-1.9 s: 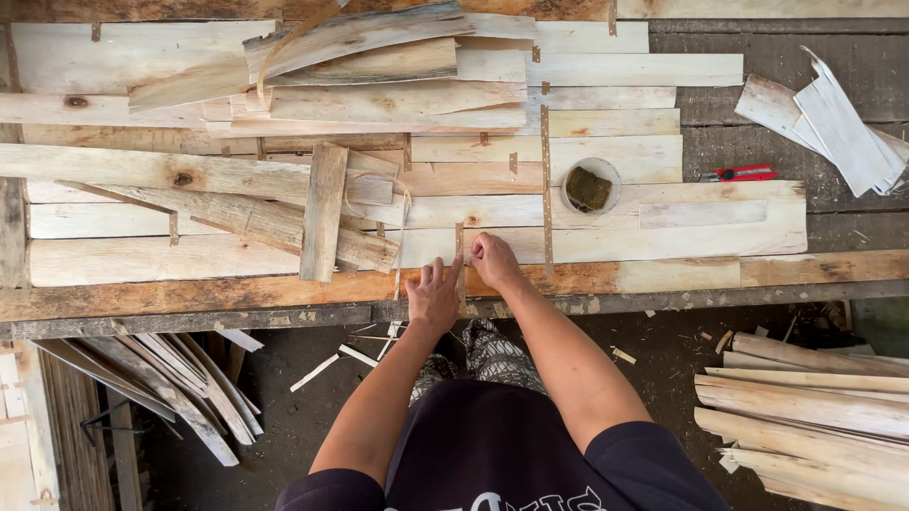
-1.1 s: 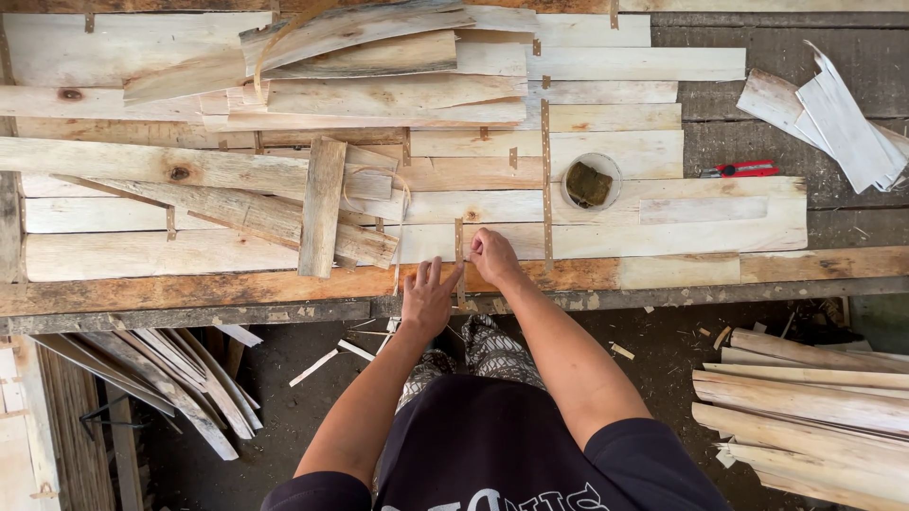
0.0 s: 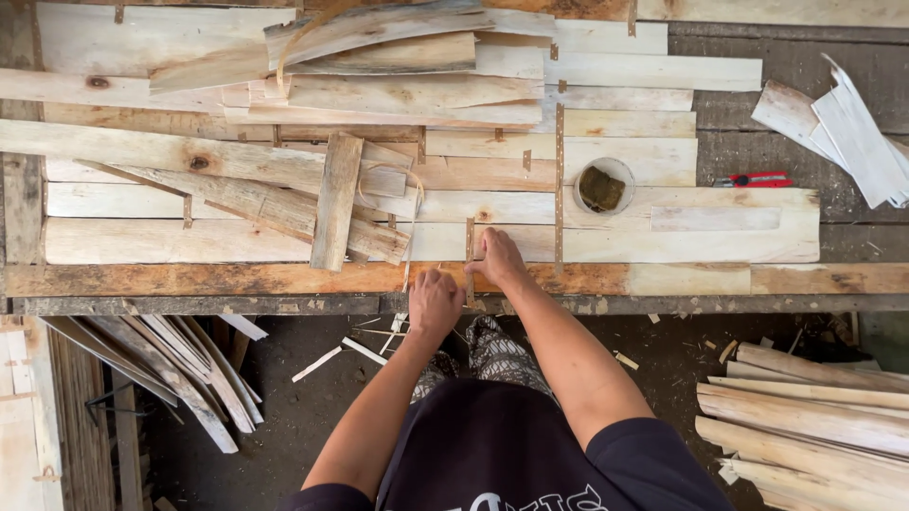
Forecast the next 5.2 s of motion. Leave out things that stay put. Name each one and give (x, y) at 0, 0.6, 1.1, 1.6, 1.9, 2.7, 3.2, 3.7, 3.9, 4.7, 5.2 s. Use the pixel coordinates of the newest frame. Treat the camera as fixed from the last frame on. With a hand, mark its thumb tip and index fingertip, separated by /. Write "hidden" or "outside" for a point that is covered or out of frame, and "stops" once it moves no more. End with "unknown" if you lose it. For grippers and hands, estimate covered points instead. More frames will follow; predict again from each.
brown paper tape strip: (470, 284) (472, 289) (467, 273) (461, 255) (459, 254) (462, 252) (462, 252) (463, 252) (461, 251) (457, 255) (452, 249)
left hand: (463, 290)/(453, 292) (479, 303)/(472, 314) (511, 318)/(498, 318) (450, 271)/(443, 253) (449, 269)/(445, 255) (450, 270)/(443, 254) (452, 270)/(444, 254) (450, 270)/(443, 255) (448, 271)/(441, 255) (448, 272)/(442, 256) (445, 264)/(444, 256)
right hand: (463, 270)/(486, 247) (464, 274)/(488, 248) (465, 273)/(487, 245) (467, 279)/(485, 246) (470, 276)/(487, 248) (467, 257)/(489, 246) (467, 247)/(485, 248) (469, 251)/(490, 252) (469, 250)/(488, 247) (468, 278)/(487, 248) (465, 222)/(488, 245)

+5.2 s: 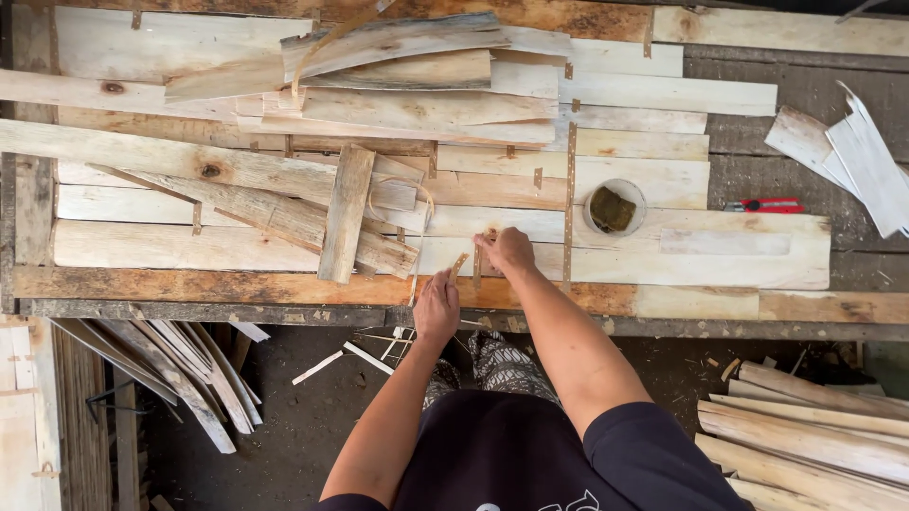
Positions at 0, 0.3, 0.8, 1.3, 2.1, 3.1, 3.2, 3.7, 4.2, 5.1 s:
brown paper tape strip: (457, 265) (458, 265) (473, 262) (551, 243) (599, 223) (596, 226) (582, 227) (483, 226) (459, 230) (472, 228)
left hand: (450, 281)/(450, 272) (450, 281)/(449, 273) (469, 280)/(464, 284) (550, 255)/(543, 266) (602, 228)/(588, 247) (594, 235)/(581, 254) (580, 239)/(570, 257) (483, 239)/(483, 251) (458, 241)/(461, 254) (472, 238)/(473, 252)
right hand: (471, 237)/(494, 261) (470, 238)/(492, 257) (498, 263)/(492, 259) (581, 254)/(576, 253) (610, 210)/(638, 203) (601, 208)/(635, 207) (606, 201)/(633, 208) (530, 214)/(533, 212) (482, 220)/(480, 222) (472, 209)/(489, 216)

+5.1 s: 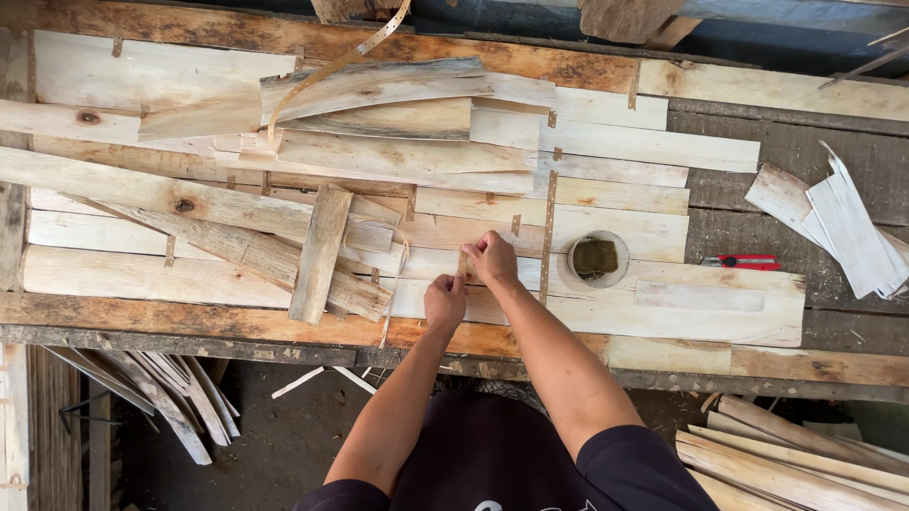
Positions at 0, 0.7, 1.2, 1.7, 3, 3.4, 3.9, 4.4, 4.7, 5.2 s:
brown paper tape strip: (462, 264) (461, 265) (460, 265) (466, 265) (446, 289) (434, 294) (435, 290) (481, 289) (530, 292) (578, 256)
left hand: (460, 274)/(461, 288) (459, 272)/(460, 286) (458, 272)/(458, 285) (473, 276)/(465, 280) (446, 296)/(443, 308) (433, 303)/(430, 306) (434, 303)/(432, 303) (477, 294)/(475, 297) (525, 295)/(524, 294) (569, 262)/(558, 246)
right hand: (462, 245)/(479, 252) (457, 246)/(481, 251) (452, 255)/(480, 251) (453, 256)/(478, 251) (463, 247)/(484, 250) (464, 240)/(485, 249) (486, 243)/(487, 247) (486, 296)/(488, 290) (536, 288)/(537, 289) (586, 260)/(619, 245)

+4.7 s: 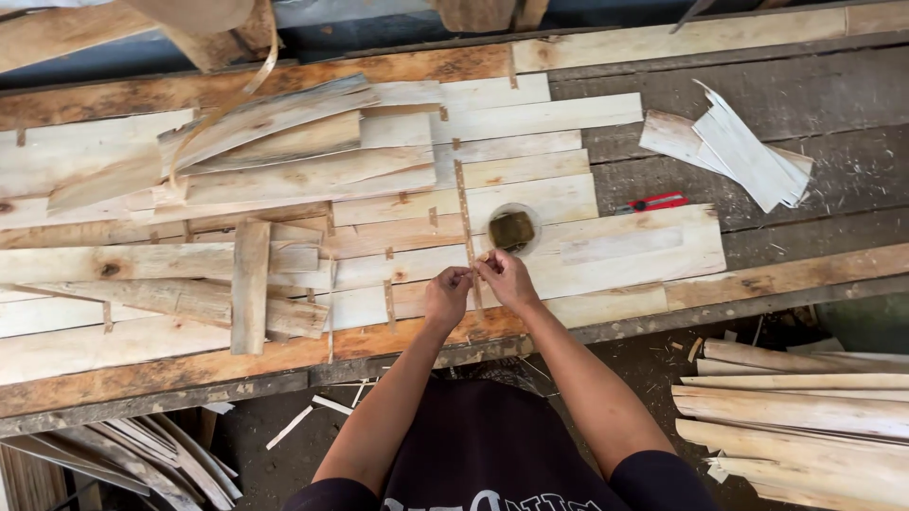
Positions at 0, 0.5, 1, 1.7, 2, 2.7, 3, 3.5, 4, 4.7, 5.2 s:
brown paper tape strip: (473, 270) (509, 227) (507, 226) (393, 277) (415, 290) (430, 286) stops
left hand: (469, 274)/(470, 274) (502, 234)/(489, 222) (500, 233)/(491, 222) (393, 287)/(394, 284) (416, 300)/(419, 305) (430, 294)/(430, 303) (432, 292)/(431, 303) (432, 293)/(431, 303) (432, 290)/(430, 304) (435, 292)/(432, 302) (443, 303)/(441, 303)
right hand: (476, 264)/(479, 266) (517, 228)/(544, 208) (500, 232)/(537, 214) (508, 220)/(512, 215) (443, 266)/(445, 265) (431, 275)/(443, 273) (427, 277)/(444, 273) (425, 276)/(443, 272) stops

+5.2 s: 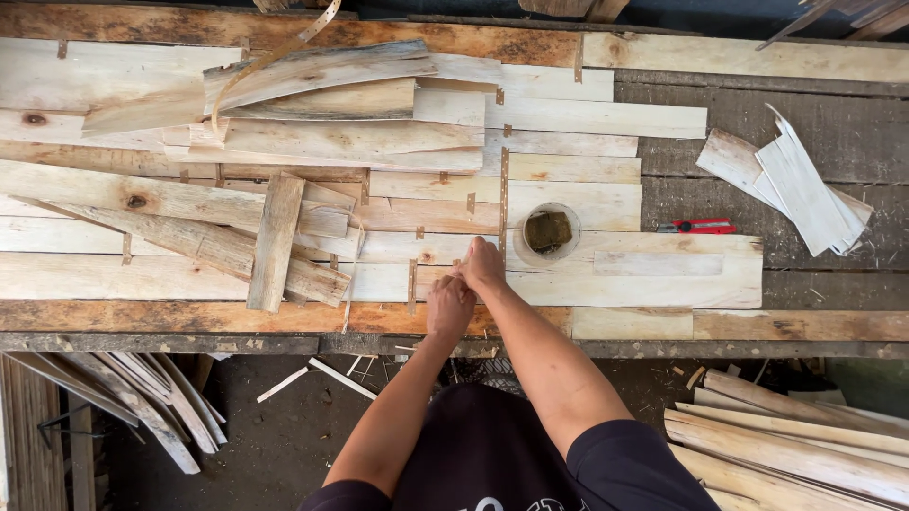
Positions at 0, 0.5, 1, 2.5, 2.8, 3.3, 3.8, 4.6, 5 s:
brown paper tape strip: (457, 271) hidden hidden hidden hidden (457, 266) (460, 267) (471, 287) (476, 288)
left hand: (469, 294)/(466, 294) (453, 291)/(448, 289) (454, 291)/(449, 291) (455, 288)/(448, 286) (457, 289)/(450, 284) (456, 292)/(451, 282) (454, 281)/(449, 280) (470, 293)/(468, 291) (470, 297)/(471, 294)
right hand: (452, 270)/(472, 256) (452, 262)/(476, 259) (452, 262)/(477, 258) (450, 254)/(478, 250) (450, 263)/(479, 249) (450, 272)/(479, 250) (461, 263)/(475, 254) (476, 289)/(477, 284) (483, 288)/(480, 282)

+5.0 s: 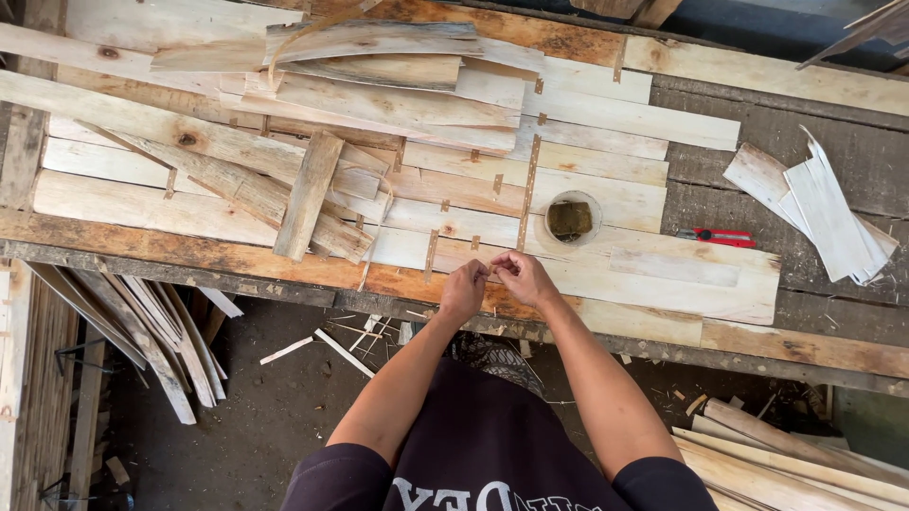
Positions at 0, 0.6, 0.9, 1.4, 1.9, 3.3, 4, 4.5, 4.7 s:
brown paper tape strip: (489, 268) (502, 268) (532, 248) (567, 231) (566, 230) (432, 244) (422, 249) (459, 258) (448, 254)
thin pale veneer sliver: (374, 243) (374, 243) (374, 243) (374, 243) (374, 243) (373, 248) (354, 246) (363, 235) (363, 235)
left hand: (482, 275)/(483, 273) (483, 271)/(481, 267) (507, 270)/(504, 263) (559, 256)/(558, 229) (569, 247)/(570, 222) (383, 264)/(375, 258) (338, 265)/(339, 248) (372, 291)/(378, 268) (371, 290)/(376, 268)
right hand: (496, 269)/(493, 264) (512, 265)/(515, 267) (540, 250)/(541, 252) (579, 233)/(580, 232) (574, 228)/(572, 226) (437, 243)/(440, 244) (431, 249)/(432, 250) (463, 249)/(466, 250) (446, 254)/(449, 254)

